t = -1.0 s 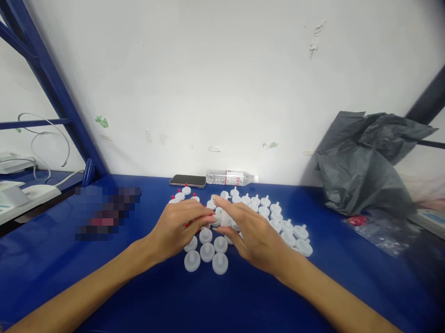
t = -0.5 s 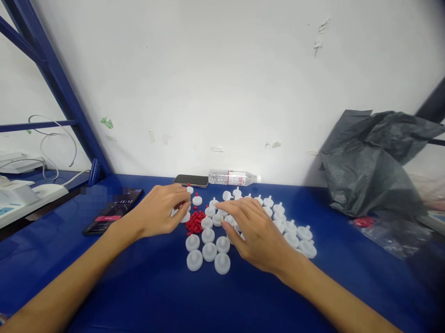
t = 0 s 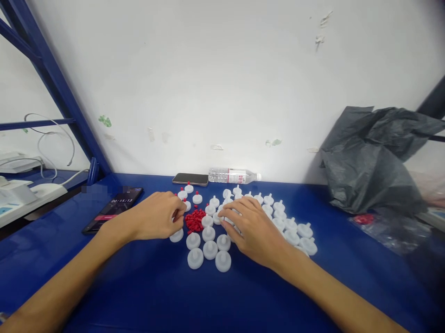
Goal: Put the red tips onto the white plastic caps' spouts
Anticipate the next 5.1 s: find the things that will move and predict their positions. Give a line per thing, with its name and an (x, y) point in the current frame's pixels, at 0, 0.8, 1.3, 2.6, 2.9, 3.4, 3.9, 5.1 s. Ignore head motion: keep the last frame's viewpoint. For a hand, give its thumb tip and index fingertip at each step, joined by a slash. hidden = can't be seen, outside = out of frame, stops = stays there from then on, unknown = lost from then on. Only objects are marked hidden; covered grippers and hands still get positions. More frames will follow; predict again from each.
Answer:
white plastic spout cap: (218, 218) (220, 221) (221, 222) (220, 216) (217, 221) (221, 217) (224, 214) (223, 211)
small red tip: hidden hidden hidden hidden (209, 220) (213, 218) (214, 211) (213, 207)
left hand: (172, 220)/(170, 225) (183, 231)/(187, 237) (190, 223)/(193, 225) (200, 217)/(200, 222) (203, 218)/(203, 223) (203, 215)/(204, 221) (206, 208)/(211, 213) (198, 205)/(212, 208)
right hand: (222, 219)/(216, 218) (218, 234)/(209, 219) (219, 228)/(208, 225) (235, 227)/(221, 235) (232, 229)/(221, 239) (230, 227)/(219, 230) (229, 218)/(221, 229) (229, 217)/(221, 230)

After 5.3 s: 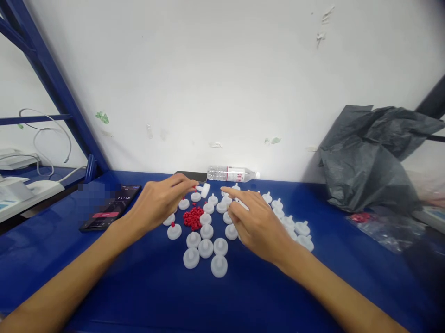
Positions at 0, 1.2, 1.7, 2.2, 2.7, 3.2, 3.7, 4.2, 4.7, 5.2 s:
white plastic spout cap: (204, 190) (187, 193) (188, 195) hidden hidden hidden hidden hidden hidden hidden
white plastic spout cap: (231, 231) (231, 231) (231, 231) (231, 231) (225, 231) (220, 216) (226, 217) (232, 219) (230, 219) (226, 213)
left hand: (184, 187)/(197, 186) (168, 191)/(184, 192) (166, 193)/(187, 190) (187, 200)/(192, 202) (191, 203)/(192, 211) (188, 203)/(192, 207) (190, 197)/(192, 197) (207, 210)/(218, 212) (210, 221)/(225, 221) (212, 213)/(218, 213)
right hand: (234, 207)/(222, 215) (234, 212)/(223, 221) (229, 213)/(222, 211) (222, 220)/(230, 223) (218, 226)/(228, 226) (222, 213)/(220, 218) (229, 216)/(215, 213) (225, 212)/(223, 210) (227, 214)/(223, 214) (223, 215)/(218, 206)

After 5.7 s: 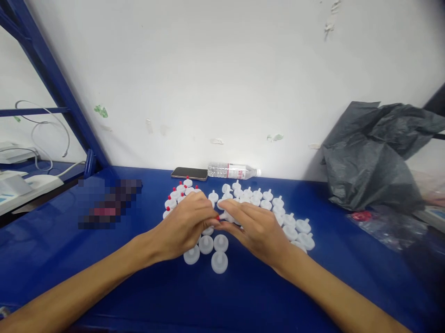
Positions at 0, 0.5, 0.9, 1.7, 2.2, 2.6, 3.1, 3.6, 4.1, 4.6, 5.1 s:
white plastic spout cap: (177, 232) (177, 232) (177, 232) (177, 232) (177, 232) (177, 232) (177, 232) (177, 232) (177, 232) (177, 232) (167, 225)
white plastic spout cap: (227, 216) (226, 215) (221, 208) (196, 192) (194, 193) (195, 194) (195, 196) (193, 198) stops
small red tip: (176, 224) (176, 224) (176, 224) (176, 224) (176, 224) (176, 224) (176, 224) (176, 224) (176, 224) (176, 224) (165, 219)
small red tip: (218, 217) hidden hidden hidden hidden hidden hidden hidden (192, 193) stops
left hand: (216, 217)/(212, 229) (212, 212)/(206, 227) (215, 206)/(211, 221) (190, 187)/(193, 191) (188, 187)/(188, 192) unknown
right hand: (220, 217)/(213, 209) (219, 219)/(205, 209) (219, 212)/(208, 201) (229, 212)/(213, 212) (230, 213)/(216, 215) (230, 214)/(216, 217) (229, 215)/(216, 218) (230, 215)/(216, 216) (211, 232)/(218, 234) (212, 237)/(219, 237) (212, 236)/(218, 237)

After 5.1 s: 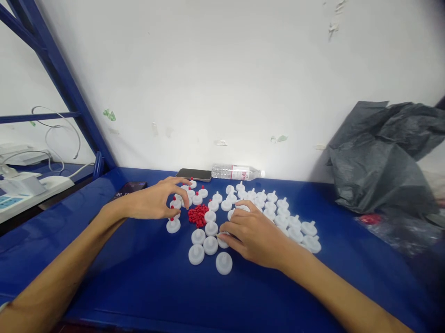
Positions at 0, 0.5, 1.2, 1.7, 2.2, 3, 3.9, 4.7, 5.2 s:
white plastic spout cap: (223, 240) (224, 238) (228, 221) (230, 220) (231, 220) (232, 211) (228, 217) (186, 227) (182, 233)
left hand: (179, 210)/(184, 211) (190, 208)/(191, 212) (198, 198)/(198, 201) (210, 212)/(216, 215) (212, 217)/(224, 223) (220, 209)/(223, 205) (216, 215)/(216, 225) (182, 215)/(173, 220) (183, 212)/(179, 221)
right hand: (217, 236)/(223, 238) (218, 237)/(221, 236) (221, 221)/(218, 217) (216, 224)/(223, 219) (216, 225)/(225, 221) (229, 211)/(222, 204) (222, 220)/(219, 216) (239, 217)/(222, 220) (219, 241)/(206, 239)

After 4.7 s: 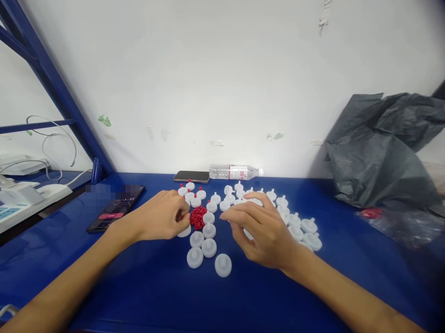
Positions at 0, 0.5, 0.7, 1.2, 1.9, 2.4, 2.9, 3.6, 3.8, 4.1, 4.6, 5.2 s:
white plastic spout cap: (184, 230) (178, 237) stops
white plastic spout cap: (209, 248) (209, 248) (209, 248) (218, 237) (223, 221) (225, 221) (226, 220) (227, 221) (228, 217) (229, 218) (226, 222) (198, 176)
left hand: (180, 219)/(170, 224) (181, 216)/(177, 225) (186, 214)/(186, 220) (195, 223)/(195, 226) (197, 215)/(203, 214) (202, 217)/(217, 220) (198, 216)/(221, 216) (203, 218)/(223, 219) (207, 214)/(224, 212) (211, 215)/(215, 218) (210, 221)/(207, 231) (190, 172)/(186, 184)
right hand: (235, 218)/(218, 222) (217, 243)/(204, 242) (215, 256)/(193, 249) (217, 237)/(218, 245) (225, 225)/(216, 234) (221, 223)/(214, 231) (220, 221)/(214, 230) (222, 223)/(214, 229) (225, 224)/(213, 226) (224, 218)/(218, 215) (219, 226)/(207, 223) (231, 205)/(220, 200)

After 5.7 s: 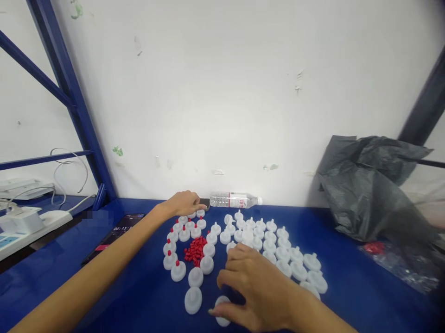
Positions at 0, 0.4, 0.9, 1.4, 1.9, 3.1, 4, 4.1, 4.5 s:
white plastic spout cap: (222, 310) (220, 290) (220, 270) (218, 271) (221, 260) (226, 251) (210, 215) stops
small red tip: hidden hidden hidden hidden hidden (215, 248) (211, 221) (211, 218) (210, 209)
left hand: (204, 201)/(191, 210) (189, 221)/(179, 231) (185, 243)/(186, 250) unknown
right hand: (207, 309)/(223, 296) (207, 305)/(217, 281) (214, 280)/(213, 267) (212, 281)/(209, 270) (218, 265)/(211, 257) (221, 259)/(211, 242) (229, 248)/(220, 252) (226, 253)/(218, 257) (217, 274)/(198, 256)

